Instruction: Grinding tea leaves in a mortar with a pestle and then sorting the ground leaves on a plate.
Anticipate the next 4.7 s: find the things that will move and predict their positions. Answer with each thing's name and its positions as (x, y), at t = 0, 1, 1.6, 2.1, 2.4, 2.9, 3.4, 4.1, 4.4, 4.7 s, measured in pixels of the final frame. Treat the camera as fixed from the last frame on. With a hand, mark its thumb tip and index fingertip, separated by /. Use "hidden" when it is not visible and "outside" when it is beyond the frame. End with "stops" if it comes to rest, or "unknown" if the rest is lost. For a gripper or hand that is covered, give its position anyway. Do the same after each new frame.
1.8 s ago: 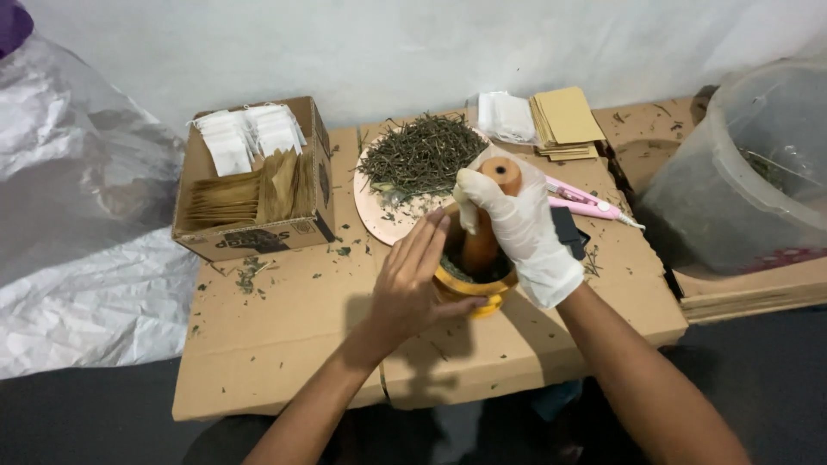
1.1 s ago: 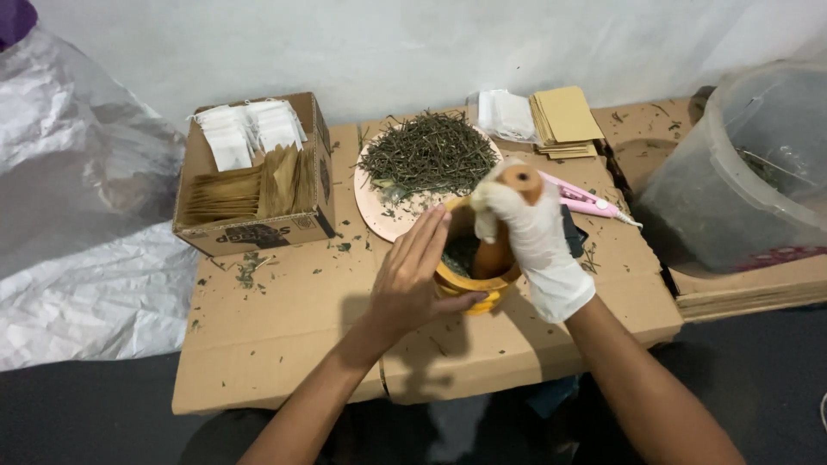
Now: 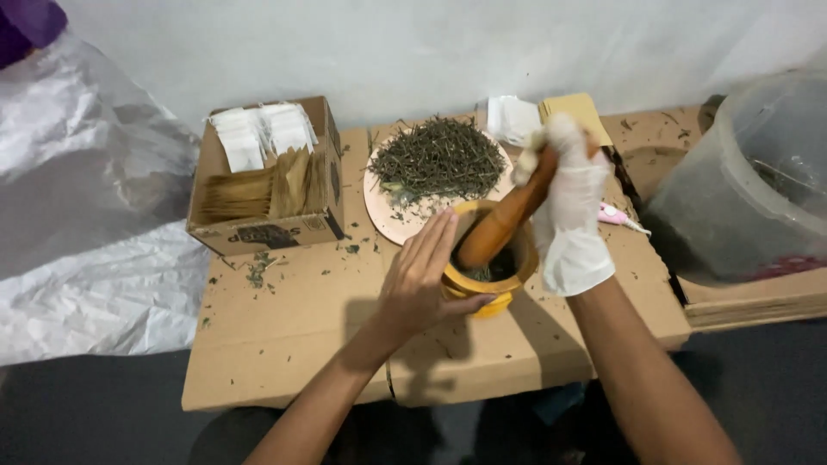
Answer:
wooden pestle: (519, 204) (514, 203) (494, 216) (492, 235) (491, 211) (494, 219) (505, 219) (499, 215) (505, 207) (492, 218)
right hand: (554, 115)/(533, 143) (469, 146)/(481, 162) (455, 169)/(473, 172) (440, 207)/(454, 211) (486, 135)/(486, 162) (453, 175)/(468, 190) (477, 158)/(489, 175) (469, 155)/(474, 171) (498, 127)/(487, 160) (474, 140)/(466, 175)

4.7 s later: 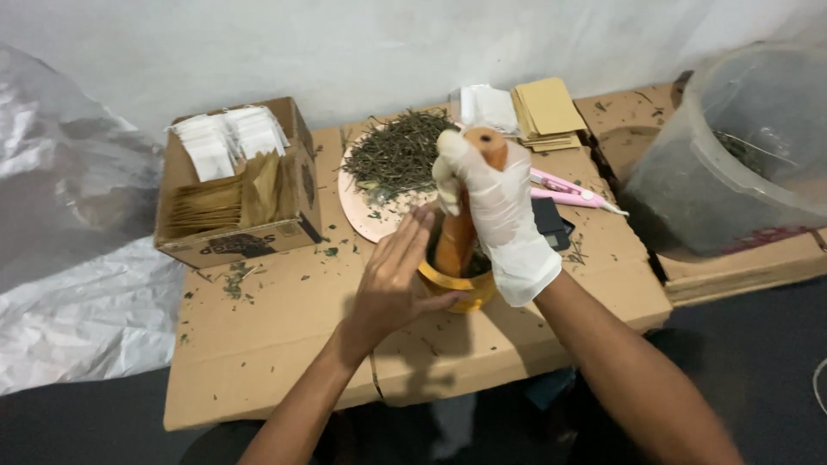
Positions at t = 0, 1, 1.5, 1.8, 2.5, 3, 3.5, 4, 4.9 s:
wooden pestle: (464, 213) (461, 206) (456, 232) (469, 217) (488, 219) (471, 223) (465, 229) (481, 216) (473, 227)
left hand: (471, 297)/(436, 220) (470, 297)/(437, 221) (470, 294)/(433, 221) (490, 293)/(422, 227) (473, 295)/(423, 223) (475, 297)/(439, 224) (481, 303)/(442, 217) (461, 300)/(434, 219) (468, 299)/(437, 226)
right hand: (440, 134)/(435, 171) (432, 149)/(440, 155) (409, 190)/(430, 198) (430, 163)/(447, 176) (479, 139)/(473, 167) (440, 167)/(450, 187) (428, 176)/(446, 187) (452, 146)/(463, 169) (426, 175)/(437, 185)

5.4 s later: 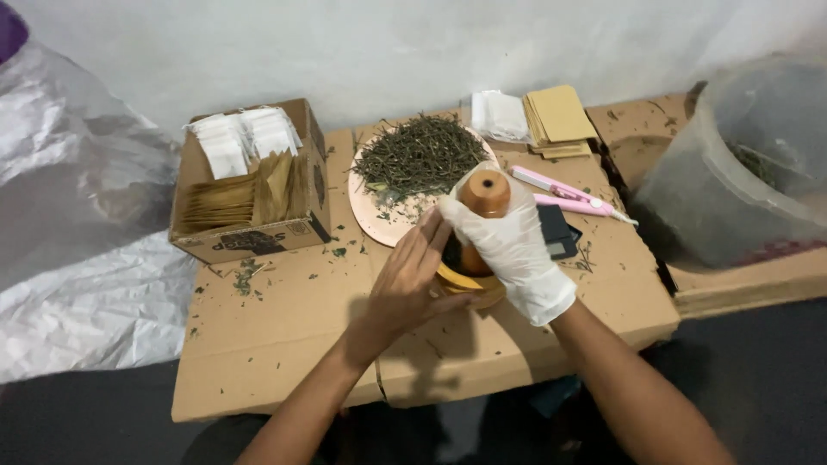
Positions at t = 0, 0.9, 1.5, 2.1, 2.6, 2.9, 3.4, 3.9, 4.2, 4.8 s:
wooden pestle: (481, 235) (479, 234) (474, 228) (468, 233) (489, 228) (462, 229) (486, 232) (477, 233) (492, 217) (485, 213)
left hand: (485, 298)/(456, 221) (487, 308)/(458, 226) (489, 307)/(457, 221) (482, 317)/(457, 220) (482, 312)/(456, 213) (483, 304)/(452, 220) (481, 314)/(456, 218) stops
right hand: (435, 200)/(451, 192) (442, 183)/(455, 206) (433, 180)/(443, 185) (429, 180)/(437, 202) (465, 150)/(464, 188) (411, 186)/(432, 195) (462, 167)/(470, 206) (459, 168)/(462, 187) (455, 170)/(469, 197) (448, 169)/(460, 189)

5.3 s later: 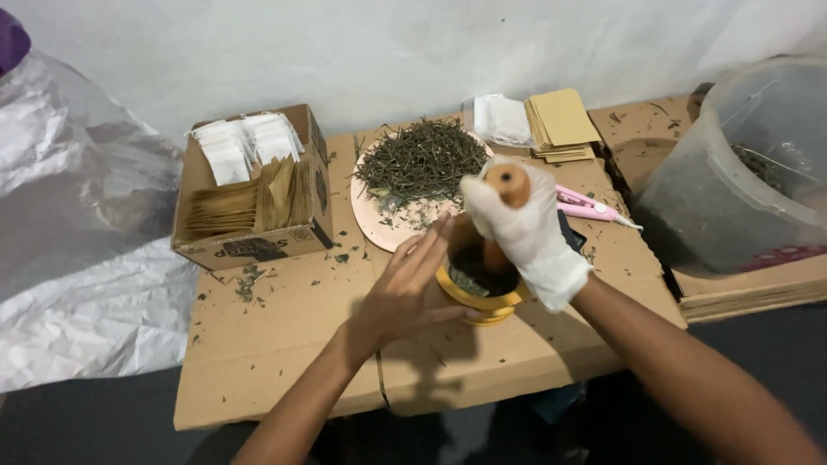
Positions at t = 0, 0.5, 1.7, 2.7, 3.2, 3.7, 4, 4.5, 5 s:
wooden pestle: (499, 230) (502, 240) (488, 248) (491, 218) (489, 216) (488, 218) (477, 244) (478, 234) (474, 237)
left hand: (478, 321)/(456, 228) (487, 323)/(456, 228) (489, 323)/(464, 221) (492, 323)/(462, 221) (490, 319)/(463, 223) (514, 311)/(447, 237) (491, 332)/(458, 222) (500, 325)/(458, 219) (501, 326)/(462, 221)
right hand: (458, 186)/(476, 215) (462, 203)/(479, 228) (451, 199)/(459, 223) (455, 167)/(465, 185) (455, 170)/(466, 185) (447, 162)/(463, 185) (442, 188)/(452, 218) (456, 167)/(459, 202) (448, 176)/(453, 218)

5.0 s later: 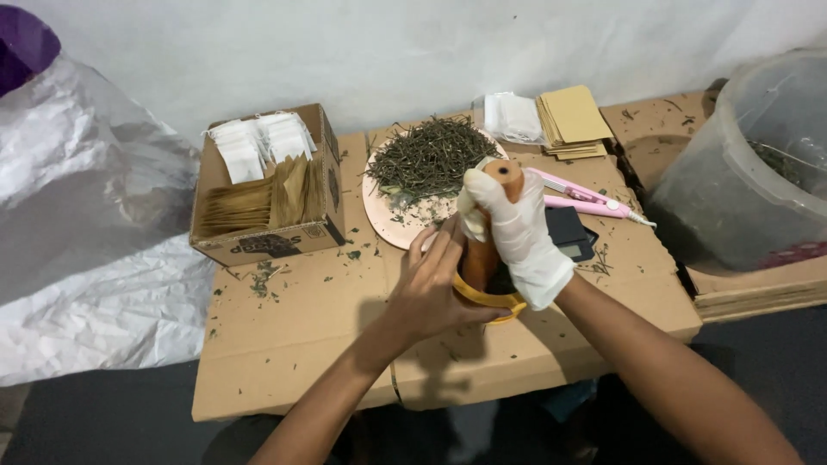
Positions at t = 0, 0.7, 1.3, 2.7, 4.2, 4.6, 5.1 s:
wooden pestle: (487, 232) (492, 228) (487, 237) (513, 225) (509, 224) (490, 233) (496, 240)
left hand: (513, 322)/(474, 218) (508, 320)/(465, 218) (508, 319)/(470, 213) (507, 323)/(472, 218) (511, 324)/(471, 216) (514, 320)/(471, 216) (511, 273)/(496, 231)
right hand: (461, 173)/(466, 214) (449, 175)/(473, 192) (467, 157)/(479, 185) (487, 157)/(498, 170) (472, 172)/(485, 184) (447, 180)/(461, 211) (462, 269)/(483, 204)

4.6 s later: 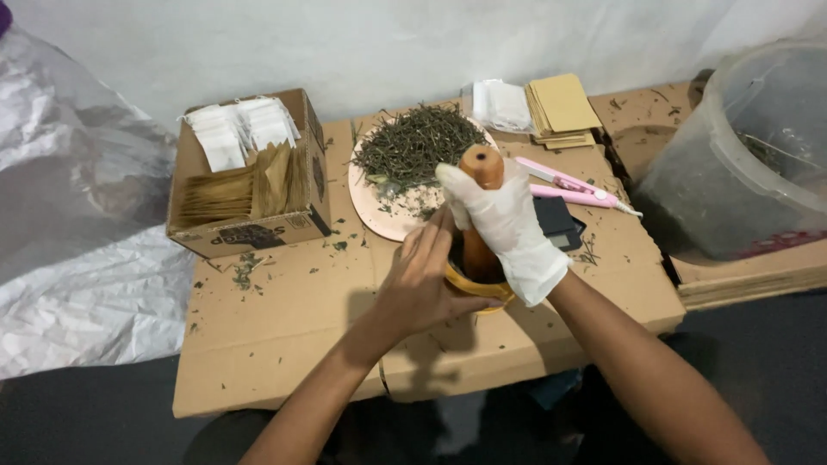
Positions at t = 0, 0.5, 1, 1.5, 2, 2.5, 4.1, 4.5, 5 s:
wooden pestle: (481, 222) (490, 222) (389, 109) (338, 218) (340, 213) (325, 200) stops
yellow wooden mortar: (481, 261) (488, 264) (478, 255) (480, 253) (481, 252) (492, 249) (285, 279) stops
pink plate of dried tea leaves: (423, 176) (423, 176) (423, 176) (423, 176) (423, 176) (423, 176) (423, 176) (427, 176) (445, 229)
left hand: (503, 311)/(460, 206) (500, 264)/(485, 221) (418, 171)/(392, 141) (354, 247)/(333, 226) (355, 236)/(346, 215) (381, 256)/(386, 252) (423, 327)/(423, 306) (416, 261)/(408, 235) (436, 317)/(424, 297)
right hand: (435, 169)/(449, 200) (450, 260)/(472, 194) (504, 234)/(494, 227) (507, 237)/(493, 246) (496, 242)/(492, 248) (523, 267)/(508, 223) (445, 245)/(425, 222) (488, 235)/(465, 224) (502, 295)/(492, 293)

